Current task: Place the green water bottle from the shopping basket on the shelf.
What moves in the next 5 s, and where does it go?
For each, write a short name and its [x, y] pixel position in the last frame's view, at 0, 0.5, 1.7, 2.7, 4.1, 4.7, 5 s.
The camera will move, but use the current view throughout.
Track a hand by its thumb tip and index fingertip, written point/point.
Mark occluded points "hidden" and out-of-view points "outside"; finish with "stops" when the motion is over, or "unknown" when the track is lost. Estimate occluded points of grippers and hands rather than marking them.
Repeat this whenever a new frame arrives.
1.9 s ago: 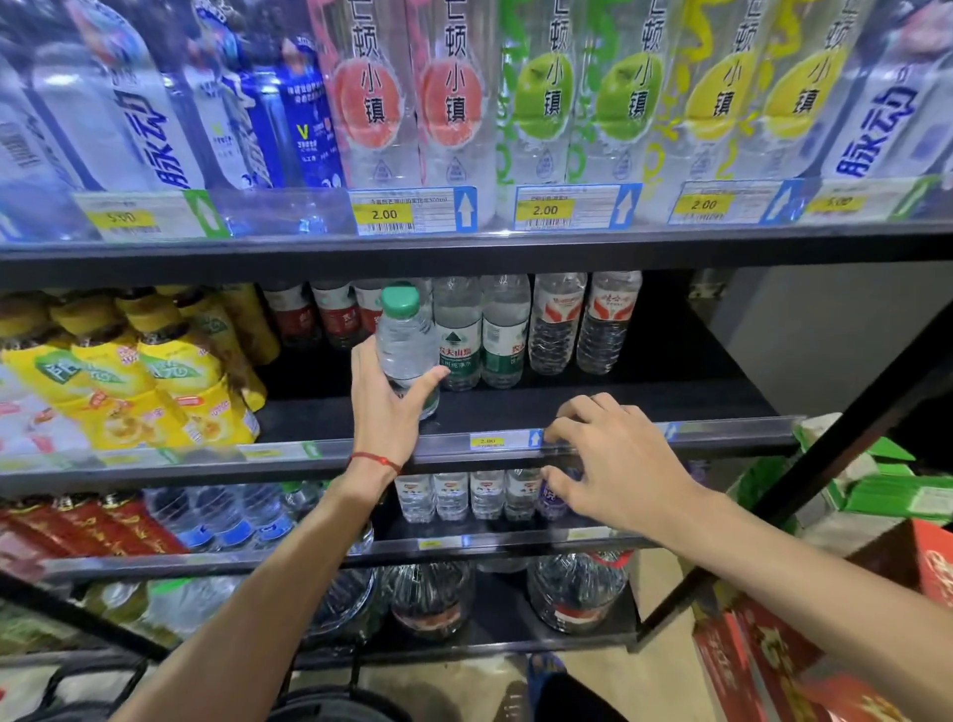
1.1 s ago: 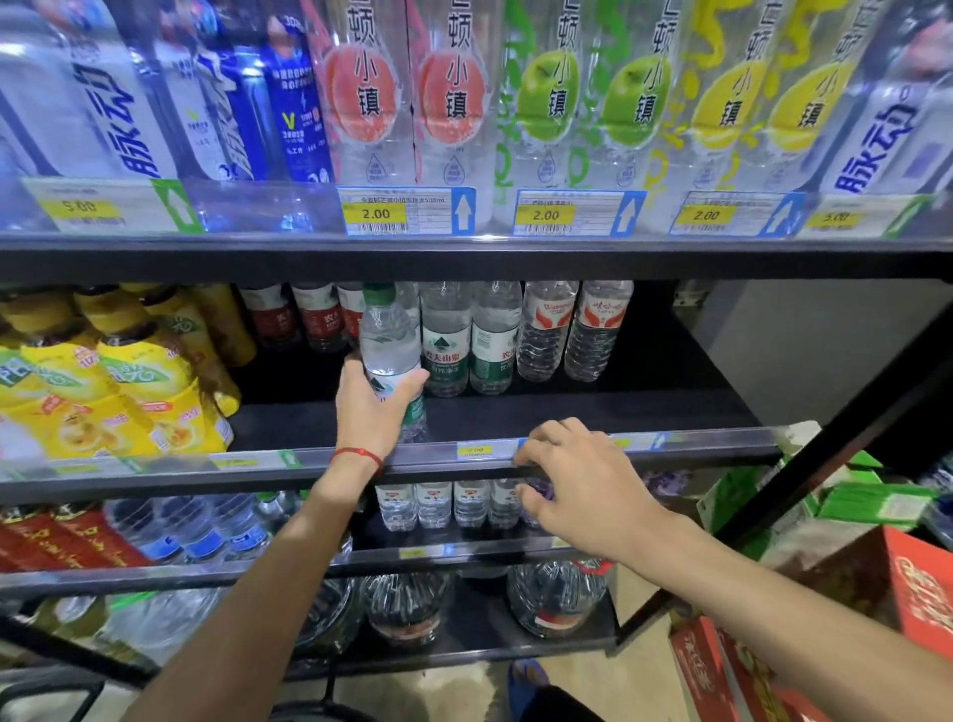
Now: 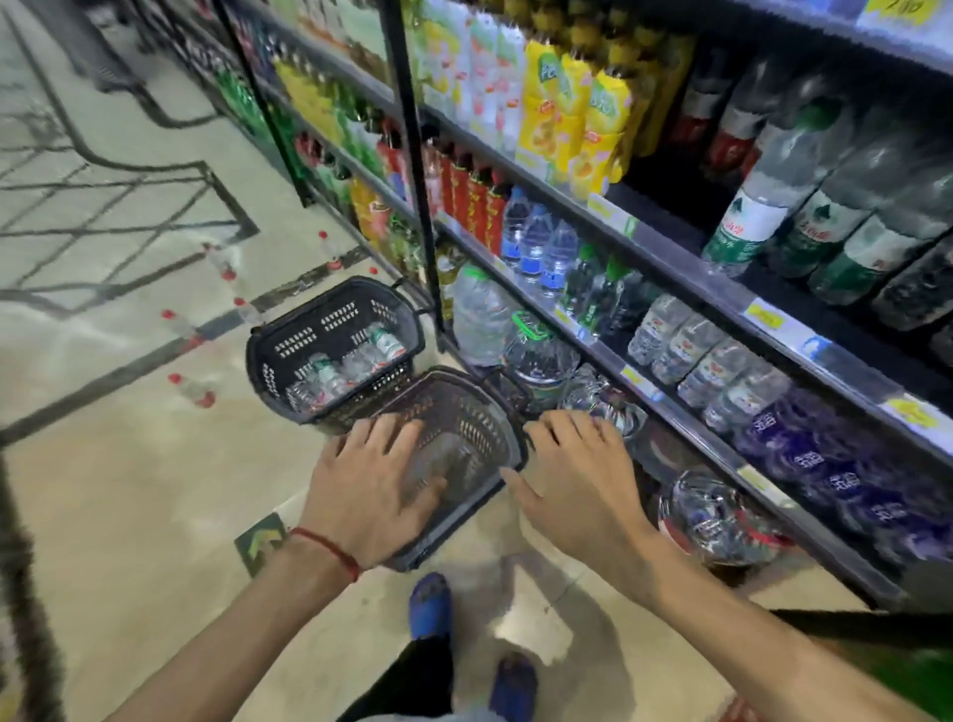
green-capped water bottle: [386, 342] [386, 342] [386, 342] [386, 342] [386, 342] [388, 364] [360, 335]
green-capped water bottle: [328, 375] [328, 375] [328, 375] [328, 375] [340, 369] [350, 375] [339, 363]
left hand: [438, 479]/[411, 435] [173, 520]/[166, 473] [180, 207]/[192, 197] [290, 282]/[305, 281] [345, 337]/[361, 333] [376, 369]/[393, 362] [344, 345]/[365, 333]
right hand: [508, 466]/[534, 448] [226, 505]/[270, 476] [223, 229]/[250, 229] [288, 324]/[297, 336] [321, 358]/[339, 370] [327, 362]/[349, 376] [317, 348]/[337, 362]

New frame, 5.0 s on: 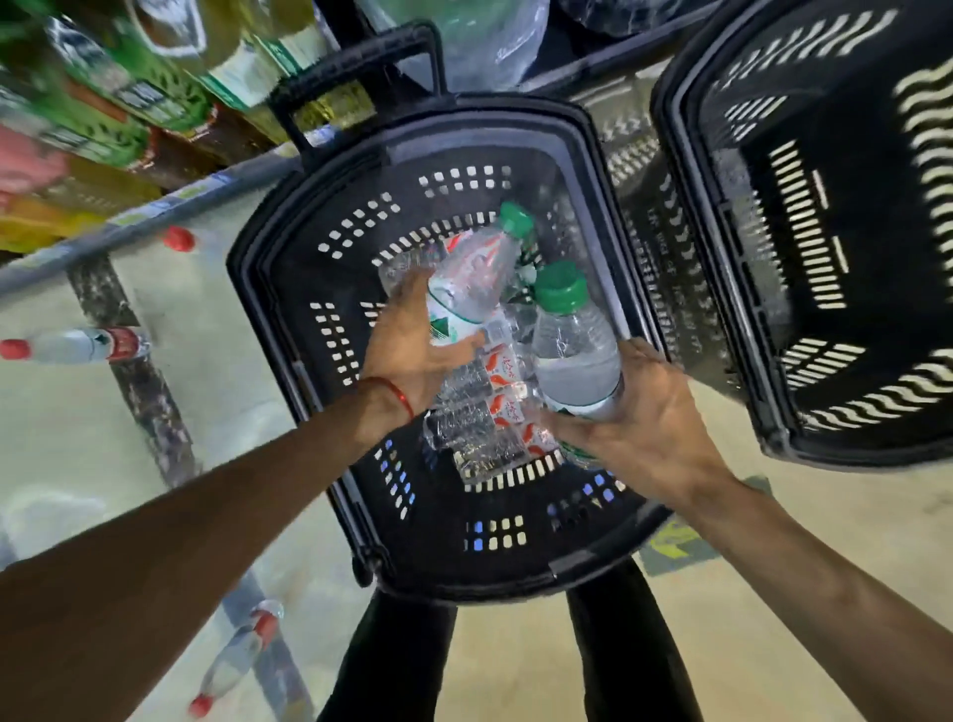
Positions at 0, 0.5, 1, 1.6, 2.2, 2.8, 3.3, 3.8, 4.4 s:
green-capped water bottle: [468, 286] [571, 432] hidden hidden hidden hidden hidden hidden hidden
green-capped water bottle: [575, 362] outside hidden hidden hidden hidden hidden hidden hidden
left hand: [489, 340]/[443, 275] [698, 490]/[503, 347] unknown
right hand: [527, 420]/[566, 368] outside unknown

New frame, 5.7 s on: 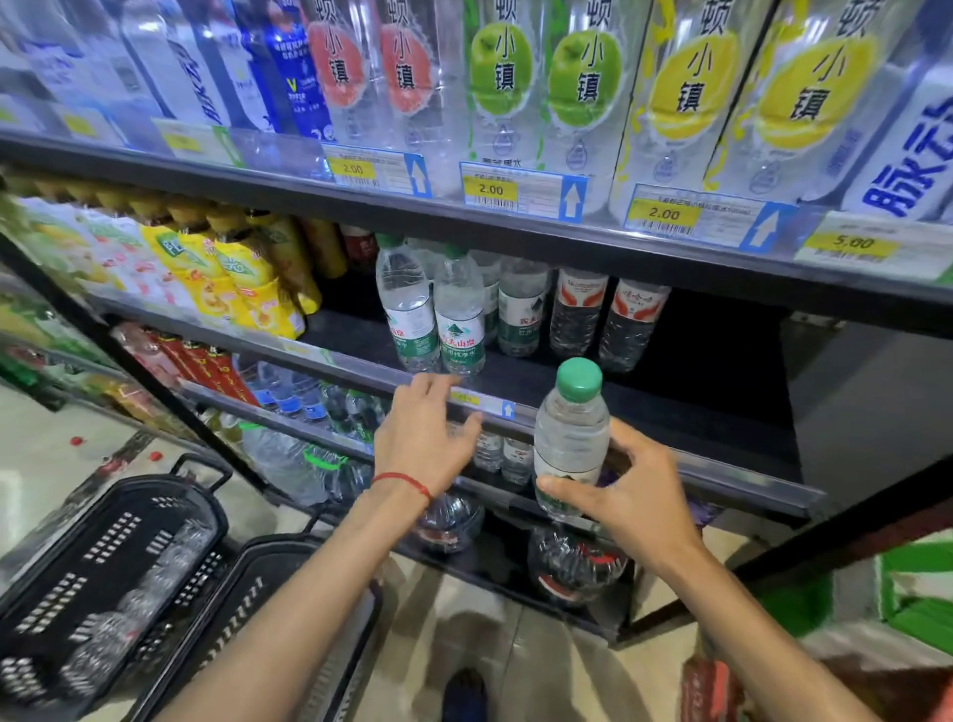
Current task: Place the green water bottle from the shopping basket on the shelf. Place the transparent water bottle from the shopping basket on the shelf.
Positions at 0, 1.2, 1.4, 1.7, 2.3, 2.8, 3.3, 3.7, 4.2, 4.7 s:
green-capped water bottle: [570, 441] [513, 328] [513, 326] [514, 325] [514, 325] [514, 325] hidden hidden hidden hidden
left hand: [477, 408]/[457, 375] [433, 448]/[419, 424] [438, 449]/[424, 425] [435, 448]/[424, 425] [368, 622]/[343, 604] outside outside outside outside outside
right hand: [536, 485]/[557, 420] [490, 351]/[518, 333] [484, 340]/[516, 322] [497, 378]/[521, 365] [439, 602]/[458, 567] outside outside outside outside outside

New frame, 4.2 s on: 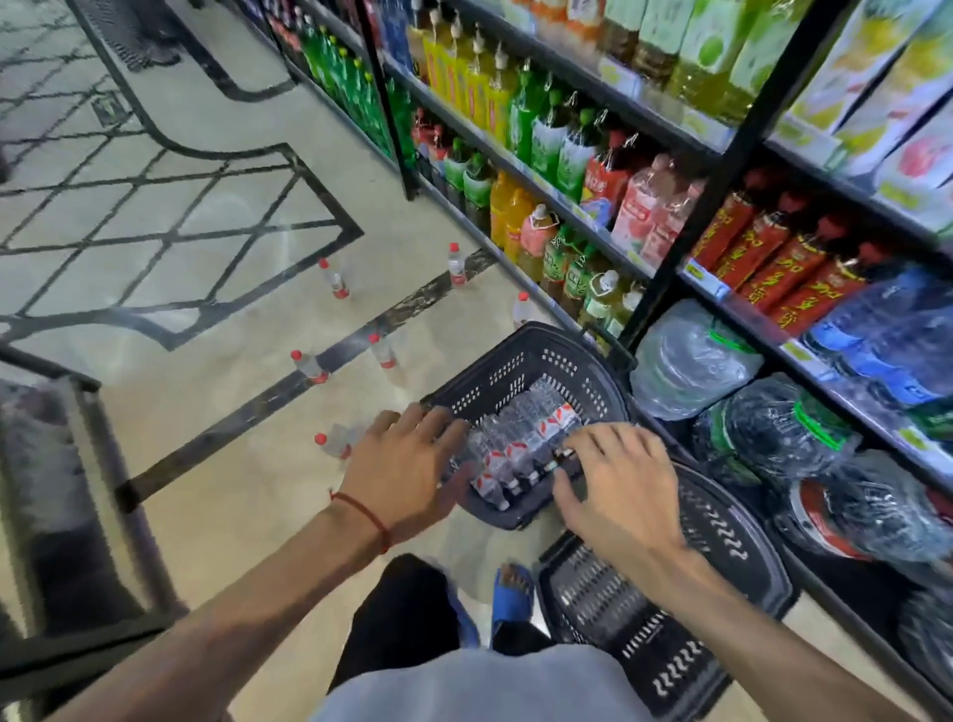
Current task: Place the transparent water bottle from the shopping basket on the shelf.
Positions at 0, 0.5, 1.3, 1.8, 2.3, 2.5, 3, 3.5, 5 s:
clear bottle with red-white label: hidden [486, 458] [486, 458] [486, 458] [484, 473] [484, 474] [491, 457] [512, 463] [511, 466]
left hand: [464, 465]/[451, 436] [480, 328]/[481, 314] [515, 361]/[525, 354] [507, 387]/[514, 382] [500, 408]/[508, 407] [503, 414]/[511, 411] [509, 402]/[513, 399] [500, 442]/[516, 436] [508, 425]/[520, 417]
right hand: [564, 468]/[574, 458] [541, 376]/[559, 383] [522, 420]/[531, 433] [486, 425]/[492, 438] [480, 454]/[475, 466] [479, 454]/[476, 469] [478, 437]/[489, 462] [491, 448]/[511, 464] [499, 441]/[512, 470]

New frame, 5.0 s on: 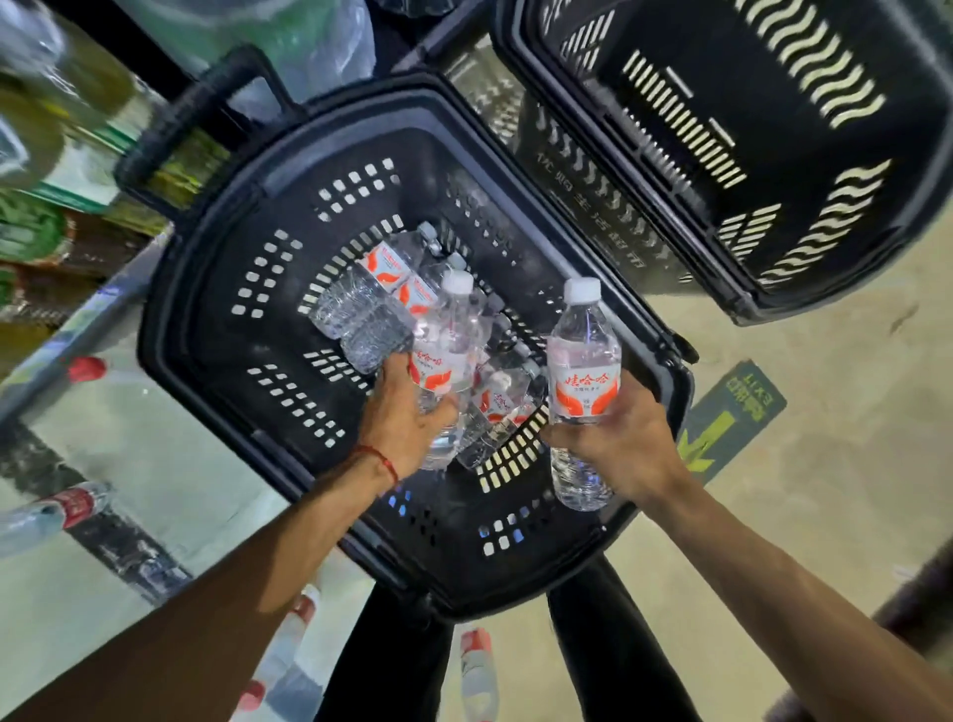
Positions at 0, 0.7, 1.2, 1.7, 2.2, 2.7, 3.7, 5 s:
clear bottle with red-white label: [584, 393] outside hidden hidden hidden hidden hidden hidden
clear bottle with red-white label: [444, 369] [755, 551] hidden hidden hidden hidden hidden hidden
left hand: [448, 394]/[424, 368] [799, 567]/[767, 511] unknown
right hand: [533, 435]/[570, 383] [882, 588]/[905, 476] unknown

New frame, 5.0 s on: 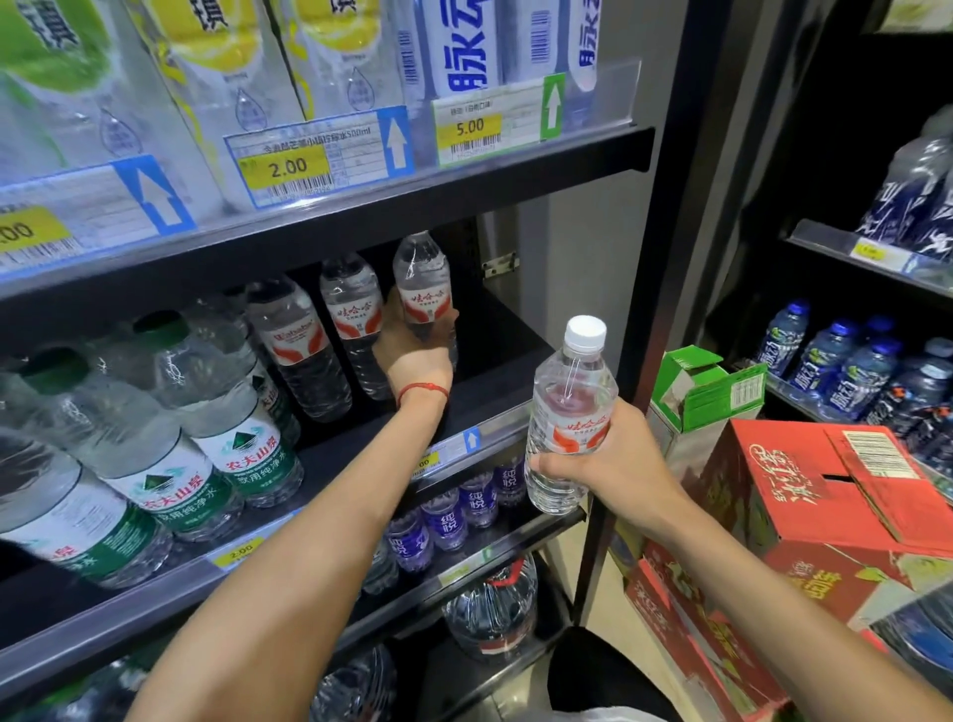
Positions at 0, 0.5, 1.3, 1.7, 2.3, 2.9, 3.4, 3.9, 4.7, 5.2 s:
clear bottle with red-white label: [569, 417] [565, 414] [583, 444] [551, 449] [517, 307] [479, 296] stops
left hand: [450, 309]/[411, 293] [452, 328]/[407, 301] [442, 393]/[425, 368] [442, 509]/[407, 470] [416, 445]/[384, 421] [432, 440]/[402, 425] [434, 436]/[401, 421] [434, 442]/[405, 420] [395, 652]/[347, 618] unknown
right hand: [534, 466]/[553, 413] [533, 467]/[548, 414] [541, 506]/[564, 433] [537, 527]/[532, 429] [480, 343]/[524, 290] [464, 345]/[484, 290] [483, 361]/[486, 310] [477, 347]/[496, 331] [488, 611]/[506, 563] outside

